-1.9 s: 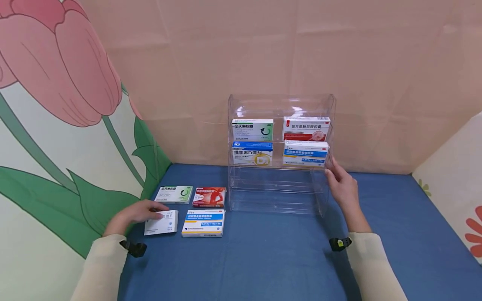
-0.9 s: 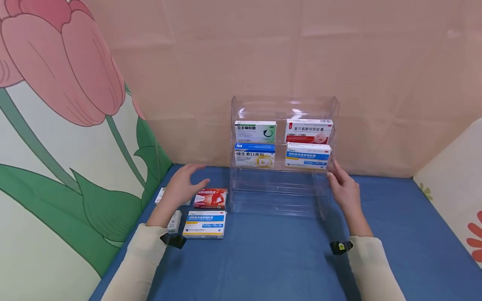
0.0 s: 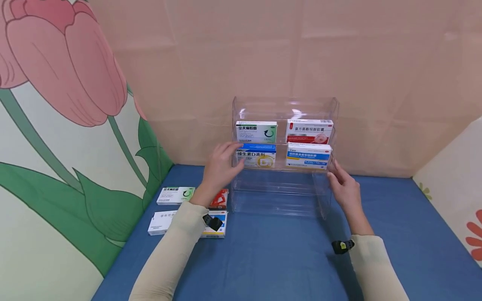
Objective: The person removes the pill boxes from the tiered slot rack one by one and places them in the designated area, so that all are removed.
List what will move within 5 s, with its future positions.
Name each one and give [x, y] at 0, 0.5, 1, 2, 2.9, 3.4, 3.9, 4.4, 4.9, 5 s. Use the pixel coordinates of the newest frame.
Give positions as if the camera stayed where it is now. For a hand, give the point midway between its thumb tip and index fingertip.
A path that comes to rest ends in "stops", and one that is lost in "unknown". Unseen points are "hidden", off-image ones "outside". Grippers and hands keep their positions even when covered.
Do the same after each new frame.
blue, white and yellow vitamin D box: [255, 156] [255, 156] [255, 156] [257, 156] [262, 143] [261, 151] [256, 170] [251, 184] [250, 199] [251, 202]
left hand: [240, 153] [250, 151] [257, 150] [254, 150] [257, 138] [256, 147] [249, 164] [243, 178] [243, 191] [243, 193]

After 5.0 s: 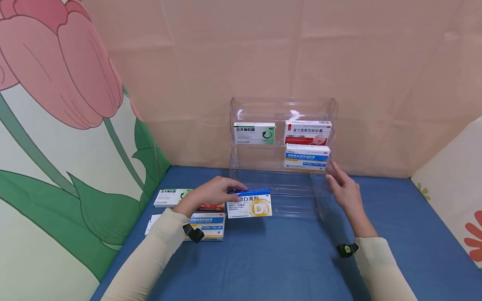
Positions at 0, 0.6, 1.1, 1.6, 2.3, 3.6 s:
blue, white and yellow vitamin D box: [249, 204] [251, 217] [252, 225] [251, 233] stops
left hand: [241, 195] [244, 207] [245, 215] [245, 222] [248, 217] [288, 154]

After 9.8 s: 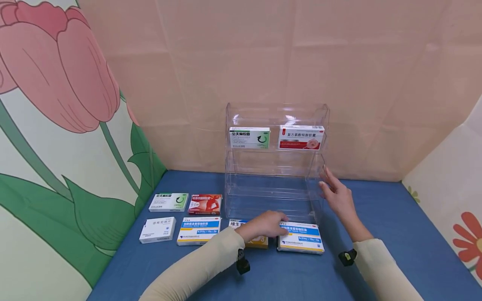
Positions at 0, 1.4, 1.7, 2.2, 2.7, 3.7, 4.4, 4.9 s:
left hand: [286, 227] [262, 177] [252, 160] [242, 141] [239, 133] [240, 131] [239, 131] [239, 125]

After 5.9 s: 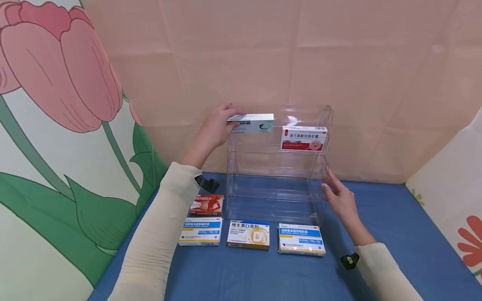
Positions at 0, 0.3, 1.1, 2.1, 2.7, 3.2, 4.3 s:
green and white pill box: [252, 124] [250, 130] [243, 161] [239, 204] [246, 231] [247, 252] [247, 277]
left hand: [239, 119] [238, 126] [233, 154] [229, 196] [236, 220] [238, 241] [237, 262]

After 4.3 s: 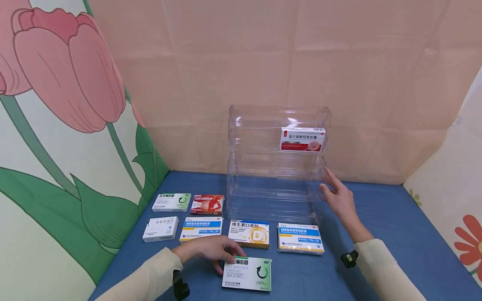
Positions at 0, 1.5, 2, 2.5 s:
left hand: [237, 260] [251, 189] [264, 160] [274, 139]

